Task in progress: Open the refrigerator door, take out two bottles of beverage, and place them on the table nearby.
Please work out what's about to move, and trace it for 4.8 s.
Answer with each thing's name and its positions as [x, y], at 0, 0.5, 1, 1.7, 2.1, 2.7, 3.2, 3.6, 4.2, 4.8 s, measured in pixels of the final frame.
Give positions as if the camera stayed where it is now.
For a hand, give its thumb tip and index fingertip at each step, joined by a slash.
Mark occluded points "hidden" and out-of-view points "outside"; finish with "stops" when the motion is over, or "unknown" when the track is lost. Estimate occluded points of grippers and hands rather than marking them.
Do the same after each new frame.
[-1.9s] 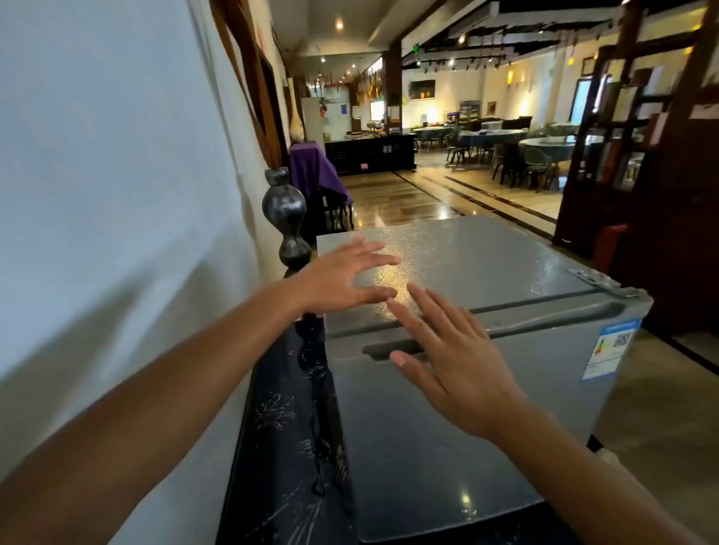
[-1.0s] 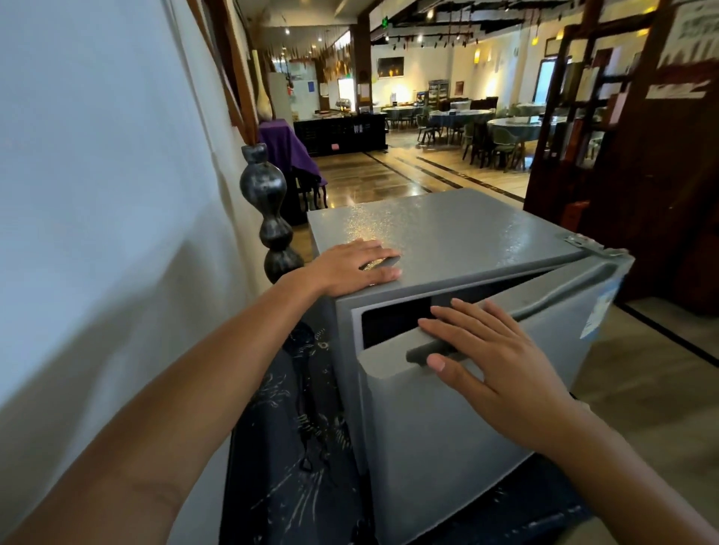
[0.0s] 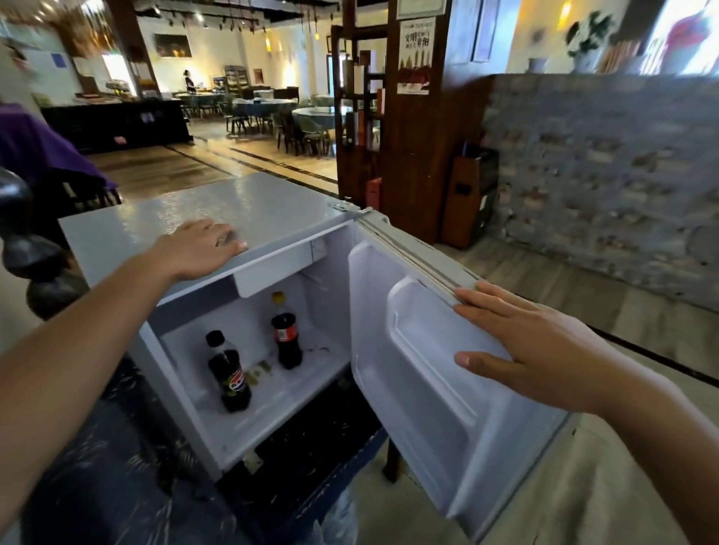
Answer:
gray mini refrigerator door: [438, 365] [478, 339] [469, 306] [425, 360] stops
Pepsi bottle with black cap: [228, 373] [228, 373] [228, 373] [228, 373] [228, 373] [228, 373] [233, 369] [235, 376] [255, 455] outside
cola bottle with yellow cap: [285, 331] [285, 331] [285, 331] [285, 331] [285, 331] [285, 331] [286, 334] [296, 358] [323, 363] [232, 465]
left hand: [244, 243]/[227, 228] [251, 237]/[239, 233] [255, 238]/[246, 225] [266, 253]/[264, 236] [276, 383]/[260, 369] [244, 351]/[210, 321] [249, 359]/[213, 334] [257, 374]/[224, 357] [279, 434]/[231, 435] outside
right hand: [458, 354]/[451, 292] [469, 289]/[495, 255] [497, 227]/[507, 216] [478, 232]/[486, 214] [399, 368]/[387, 354] [284, 317]/[279, 288] [287, 329]/[281, 304] [298, 369]/[292, 341] [322, 366]/[314, 337] [227, 489]/[213, 446]

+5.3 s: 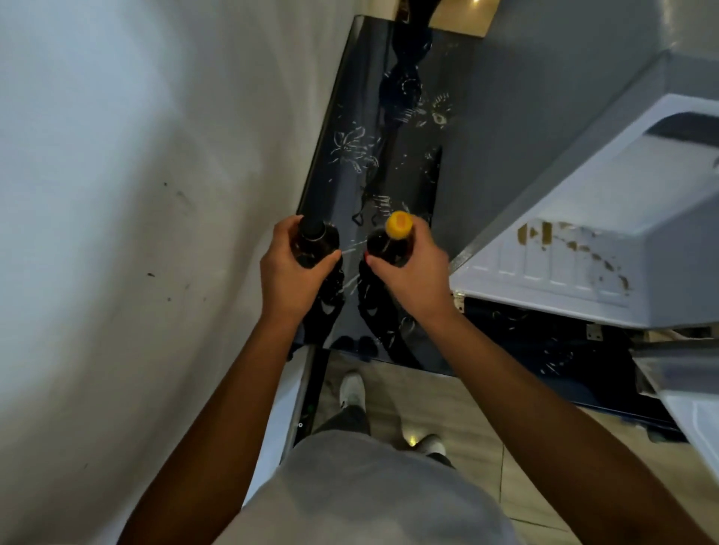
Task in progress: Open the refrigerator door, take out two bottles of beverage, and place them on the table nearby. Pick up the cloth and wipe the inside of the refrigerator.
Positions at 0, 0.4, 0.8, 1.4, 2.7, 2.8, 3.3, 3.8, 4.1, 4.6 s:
Pepsi bottle with black cap: [317, 246] [320, 232] [313, 229] [318, 241] hidden hidden hidden hidden hidden hidden
cola bottle with yellow cap: [389, 246] [382, 230] [379, 228] [384, 238] hidden hidden hidden hidden hidden hidden
left hand: [341, 255]/[306, 219] [338, 244]/[310, 206] [330, 241]/[301, 208] [342, 348]/[309, 312] outside outside outside outside outside outside
right hand: [367, 257]/[393, 219] [363, 243]/[388, 205] [364, 243]/[387, 208] [411, 354]/[422, 310] outside outside outside outside outside outside

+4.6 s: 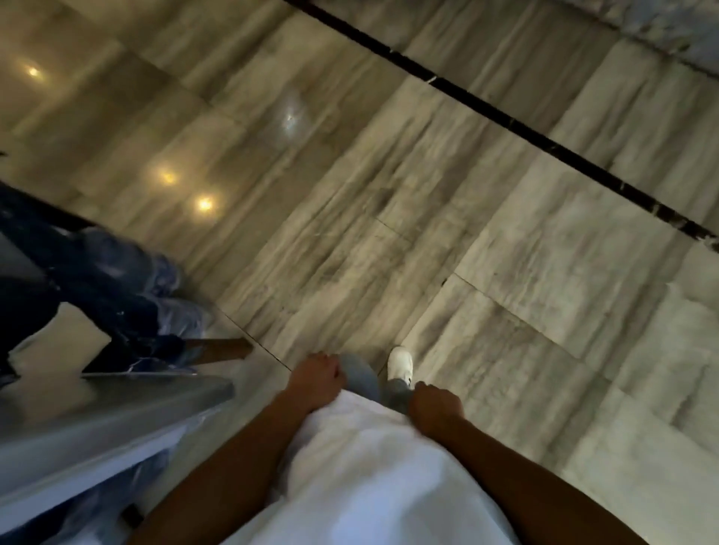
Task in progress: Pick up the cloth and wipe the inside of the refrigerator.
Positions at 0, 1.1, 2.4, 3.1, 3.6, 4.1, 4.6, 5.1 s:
beige cloth: [58, 342] [58, 342] [58, 342] [51, 348] [48, 329] outside [31, 163] [228, 182]
left hand: [339, 370]/[333, 365] [227, 219]/[228, 232] [132, 256]/[152, 260] [105, 314]/[82, 340] [80, 310]/[81, 321] outside [15, 146]/[10, 150] [218, 146]/[214, 160]
right hand: [411, 400]/[416, 398] [265, 170]/[273, 173] [88, 218]/[97, 218] [71, 300]/[58, 329] [37, 299]/[39, 308] outside outside [168, 177]/[182, 203]

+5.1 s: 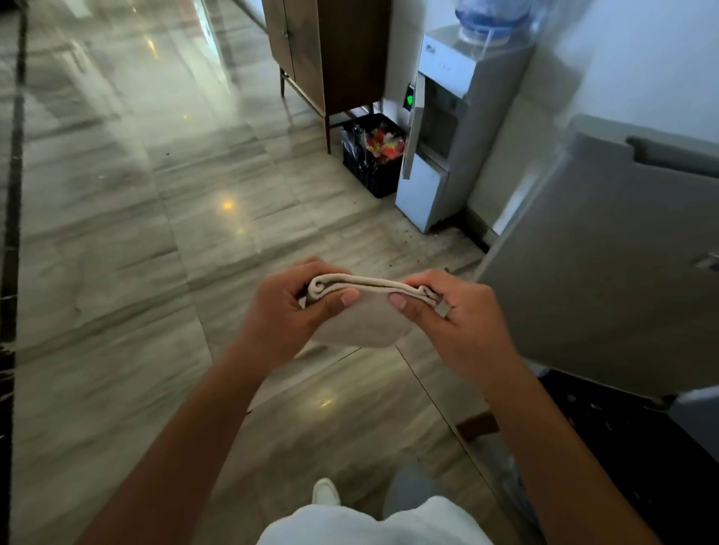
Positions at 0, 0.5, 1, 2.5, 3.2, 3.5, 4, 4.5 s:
beige cloth: [365, 310] [355, 176] [374, 108] [637, 71] outside outside outside outside
left hand: [354, 292]/[359, 279] [337, 135]/[340, 136] [364, 61]/[369, 54] [672, 33]/[681, 23] outside outside outside outside
right hand: [396, 292]/[395, 288] [377, 155]/[380, 154] [392, 75]/[398, 82] [682, 35]/[677, 35] outside outside outside outside

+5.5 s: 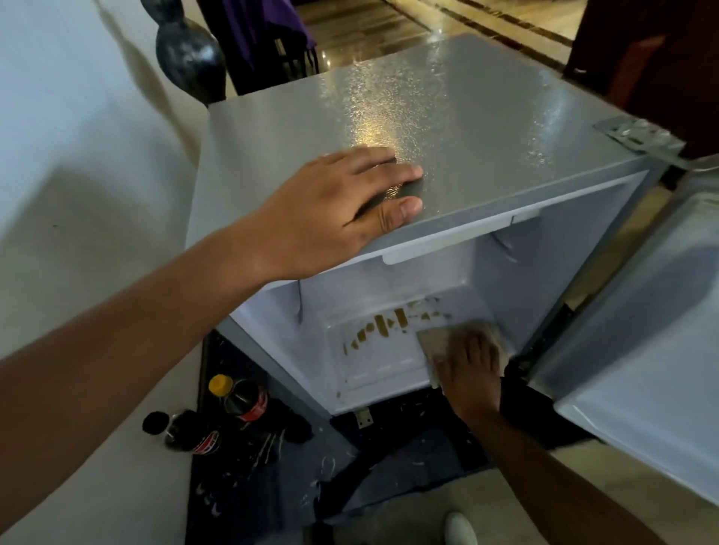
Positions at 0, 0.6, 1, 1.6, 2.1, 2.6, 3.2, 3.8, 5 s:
beige cloth: [458, 348] [451, 313] [459, 351] [447, 311] [456, 347] [426, 316] [418, 335] [397, 360] [371, 328]
left hand: [409, 201]/[417, 167] [407, 204]/[419, 166] [379, 217]/[401, 177] [368, 219]/[387, 180] stops
right hand: [443, 360]/[459, 346] [428, 326]/[438, 302] [446, 368]/[445, 352] [428, 318]/[433, 303] [446, 366]/[438, 348] [412, 324]/[405, 310] [405, 353]/[393, 338] [389, 387]/[371, 373] [353, 334]/[346, 321]

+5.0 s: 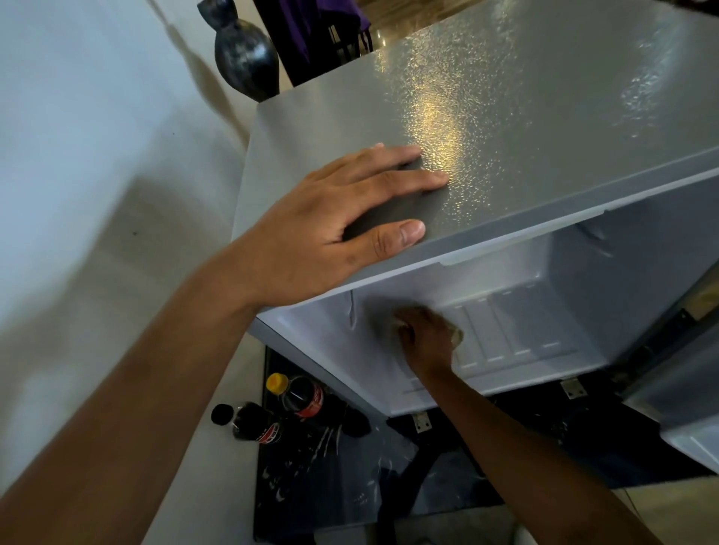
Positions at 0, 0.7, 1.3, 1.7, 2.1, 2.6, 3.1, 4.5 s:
beige cloth: [428, 328] [437, 345] [401, 344] [406, 375] [472, 313] [462, 321] [410, 356] [466, 329]
left hand: [413, 220]/[436, 172] [412, 222]/[438, 171] [412, 222]/[435, 174] [413, 224]/[435, 173] [410, 222]/[436, 172] [413, 222]/[436, 172] [413, 221]/[435, 171] [315, 237]/[334, 198]
right hand: [408, 334]/[401, 321] [454, 354]/[434, 339] [408, 359]/[394, 344] [410, 401]/[395, 391] [485, 325]/[467, 310] [459, 342]/[449, 327] [414, 356]/[409, 348] [466, 335]/[468, 336]

